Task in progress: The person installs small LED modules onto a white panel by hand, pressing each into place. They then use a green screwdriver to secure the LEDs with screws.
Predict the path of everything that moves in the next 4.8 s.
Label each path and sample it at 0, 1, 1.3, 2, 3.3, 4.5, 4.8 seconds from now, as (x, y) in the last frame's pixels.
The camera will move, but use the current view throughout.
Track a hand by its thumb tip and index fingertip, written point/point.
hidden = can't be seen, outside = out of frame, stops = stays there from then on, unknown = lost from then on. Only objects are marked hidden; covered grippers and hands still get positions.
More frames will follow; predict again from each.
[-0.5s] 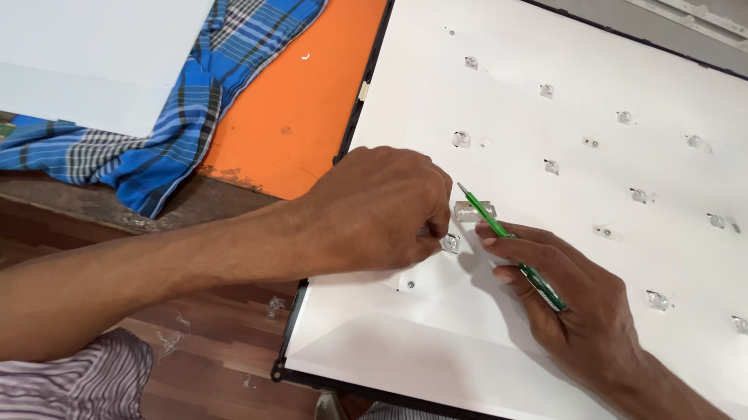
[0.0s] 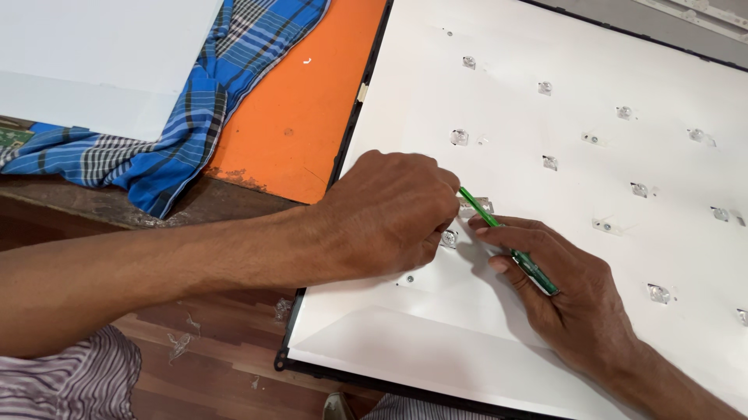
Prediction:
green screwdriver: (506, 239) (521, 228) (564, 203) (487, 165) hidden hidden hidden
left hand: (424, 231)/(409, 238) (419, 219)/(412, 222) (416, 173)/(402, 162) (429, 203)/(412, 181) (425, 180)/(431, 161) stops
right hand: (493, 266)/(483, 237) (512, 250)/(504, 224) (540, 226)/(542, 203) (474, 219)/(480, 195) (441, 238)/(433, 236) stops

